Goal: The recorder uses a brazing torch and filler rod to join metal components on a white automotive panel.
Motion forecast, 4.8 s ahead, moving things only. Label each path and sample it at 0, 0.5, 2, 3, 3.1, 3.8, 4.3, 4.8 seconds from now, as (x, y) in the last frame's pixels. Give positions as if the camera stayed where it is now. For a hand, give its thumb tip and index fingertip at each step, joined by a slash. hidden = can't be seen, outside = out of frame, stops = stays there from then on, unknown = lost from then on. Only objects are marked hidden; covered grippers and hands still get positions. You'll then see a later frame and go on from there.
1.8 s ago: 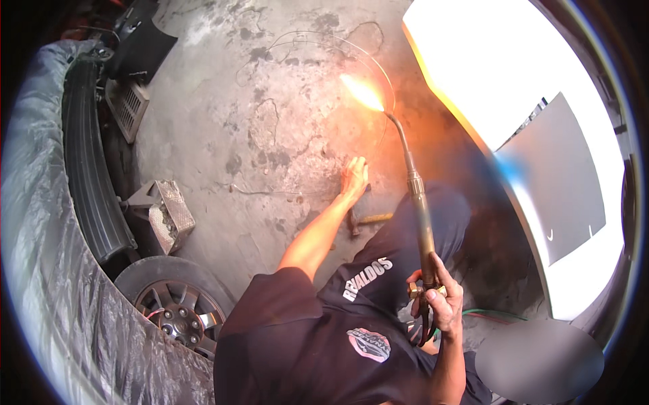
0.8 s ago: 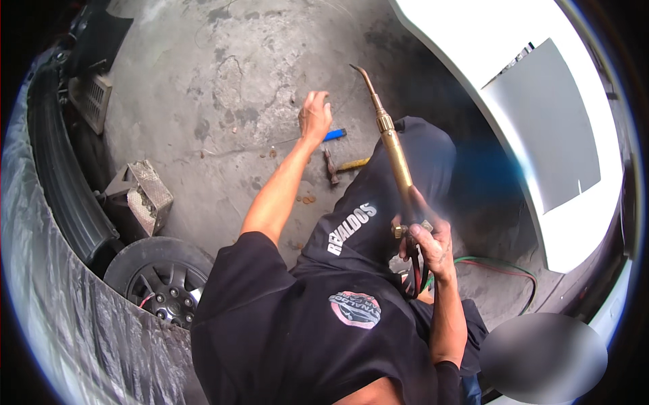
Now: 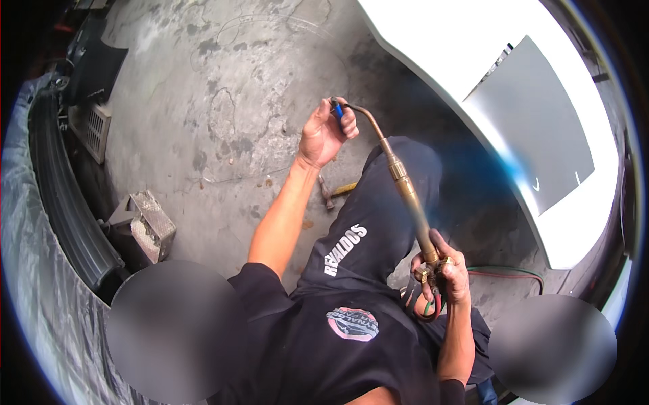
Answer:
brass brazing torch: (410, 198) (412, 198) (406, 188) (420, 201) (422, 202) (423, 208) (418, 202) (415, 195)
blue lighter: (339, 111) (349, 124) (363, 173) (377, 166) (372, 171) (360, 118) (352, 126) (331, 127)
left hand: (320, 98)/(344, 105) (344, 116)/(356, 127) (358, 162)/(357, 155) (368, 164)/(367, 153) (370, 177)/(371, 165) (355, 110)/(363, 108) (342, 111)/(358, 123) (336, 129)/(335, 128)
right hand: (447, 268)/(428, 228) (444, 267)/(428, 228) (426, 249)/(418, 215) (446, 270)/(434, 229) (446, 270)/(433, 229) (452, 279)/(441, 238) (448, 274)/(434, 234) (440, 265)/(429, 224)

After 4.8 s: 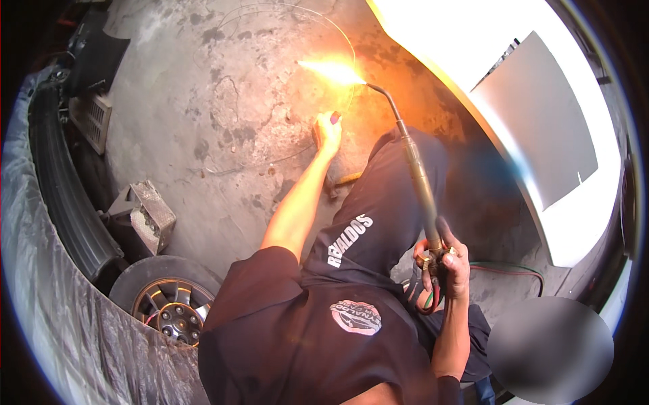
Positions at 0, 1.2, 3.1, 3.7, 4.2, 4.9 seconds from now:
blue lighter: (335, 117) (346, 99) (352, 114) (350, 112) (351, 117) hidden
left hand: (340, 119)/(338, 118) (331, 85)/(354, 93) (363, 116)/(369, 116) (363, 111)/(369, 112) (362, 116)/(370, 118) unknown
right hand: (446, 255)/(435, 215) (446, 251)/(429, 213) (432, 262)/(432, 211) (429, 264)/(432, 211) (445, 249)/(432, 210) (444, 249)/(430, 211)

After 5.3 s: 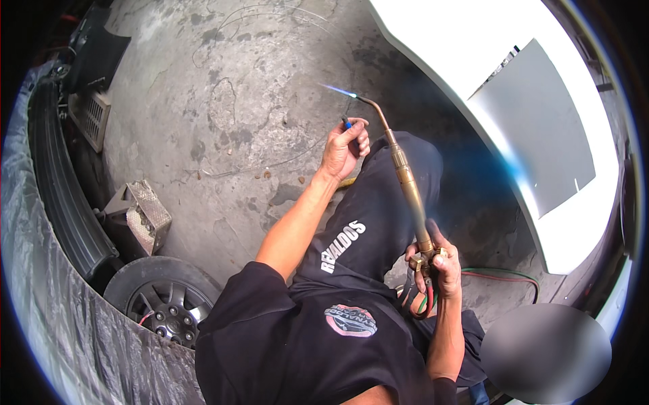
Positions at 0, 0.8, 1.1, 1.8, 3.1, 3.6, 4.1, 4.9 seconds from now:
brass brazing torch: (410, 188) (408, 190) (421, 192) (423, 193) (419, 199) (416, 197) (414, 196) (420, 192)
blue lighter: hidden (338, 108) (341, 91) (345, 92) (359, 110) (357, 114) (357, 118) (366, 127)
right hand: (438, 257)/(425, 218) (437, 259)/(425, 220) (457, 263)/(441, 226) (458, 261)/(440, 226) (450, 262)/(435, 225) (451, 260)/(433, 224) (451, 260)/(431, 223) (448, 258)/(435, 220)

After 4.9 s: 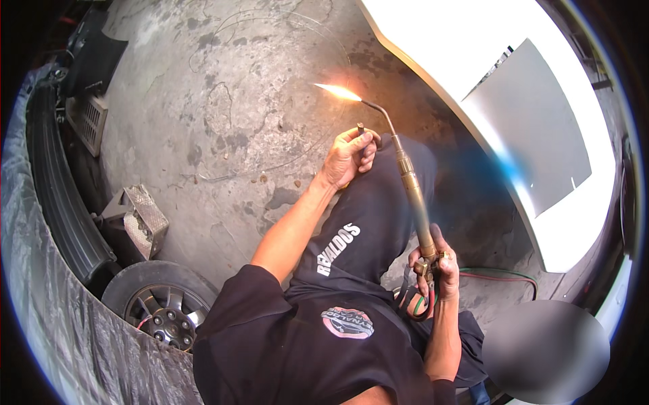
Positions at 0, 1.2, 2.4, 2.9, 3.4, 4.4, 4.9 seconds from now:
brass brazing torch: (415, 194) (417, 193) (415, 190) (412, 188) (401, 187) (391, 185) (393, 184)
blue lighter: (361, 131) (355, 129) (338, 157) (338, 157) (342, 165) stops
thin filler wire: (319, 25) (319, 25) (319, 25) (319, 25) (319, 25) (355, 68) (352, 66)
left hand: (367, 134)/(375, 140) (363, 131)/(369, 134) (346, 161)/(339, 165) (345, 161)/(338, 157) (321, 141)/(318, 136) (336, 128)/(335, 124) (335, 128)/(335, 125)
right hand: (445, 259)/(430, 222) (428, 270)/(432, 219) (427, 266)/(429, 217) (425, 266)/(429, 217) (432, 261)/(418, 216) (411, 244)/(405, 210) (400, 251)/(406, 210)

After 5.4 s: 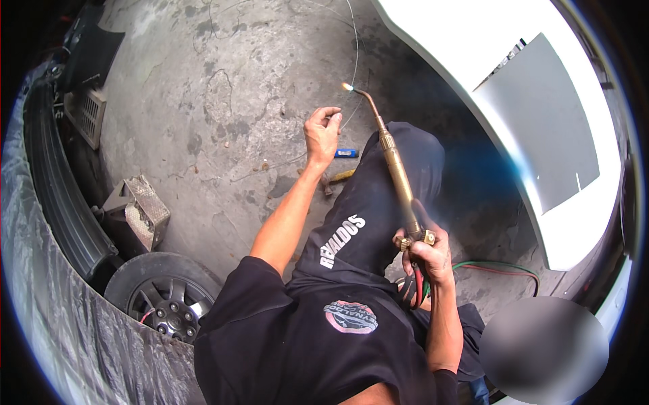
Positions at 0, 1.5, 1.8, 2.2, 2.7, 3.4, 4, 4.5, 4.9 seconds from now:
brass brazing torch: (399, 174) (397, 174) (397, 174) (396, 174) (395, 173) (396, 174) (447, 176) (455, 192) (492, 238)
thin filler wire: (357, 53) (361, 50) (362, 50) (364, 48) (363, 47) (356, 37) (320, 29) (320, 29) (316, 3)
left hand: (339, 116)/(339, 113) (337, 116)/(336, 112) (337, 117)/(337, 113) (336, 118)/(336, 113) (335, 117)/(334, 113) (334, 119)/(334, 114) (311, 147)/(309, 146) (338, 95)/(339, 88) outside
right hand: (415, 242)/(412, 202) (420, 235)/(411, 203) (421, 236)/(411, 202) (420, 235)/(411, 202) (420, 234)/(412, 201) (418, 234)/(412, 200) (441, 241)/(453, 203) (452, 237)/(454, 217) (476, 263)/(481, 242)

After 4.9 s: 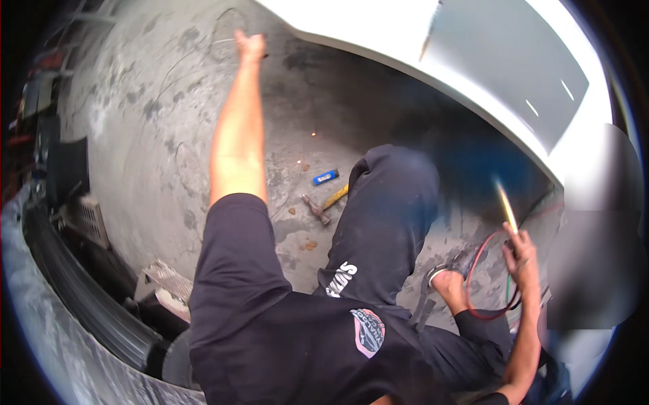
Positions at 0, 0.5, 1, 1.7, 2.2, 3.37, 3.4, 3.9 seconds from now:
brass brazing torch: (505, 205) (529, 238) (495, 201) hidden hidden hidden hidden hidden
thin filler wire: (227, 40) (175, 38) (165, 37) outside hidden hidden hidden outside
left hand: (214, 32)/(191, 28) (165, 46)/(169, 41) (169, 29)/(156, 26) (321, 6)/outside outside (101, 10)/(110, 10) (113, 7)/(122, 9) outside
right hand: (496, 237)/(495, 214) (515, 276)/(521, 264) (474, 249)/(476, 244) unknown

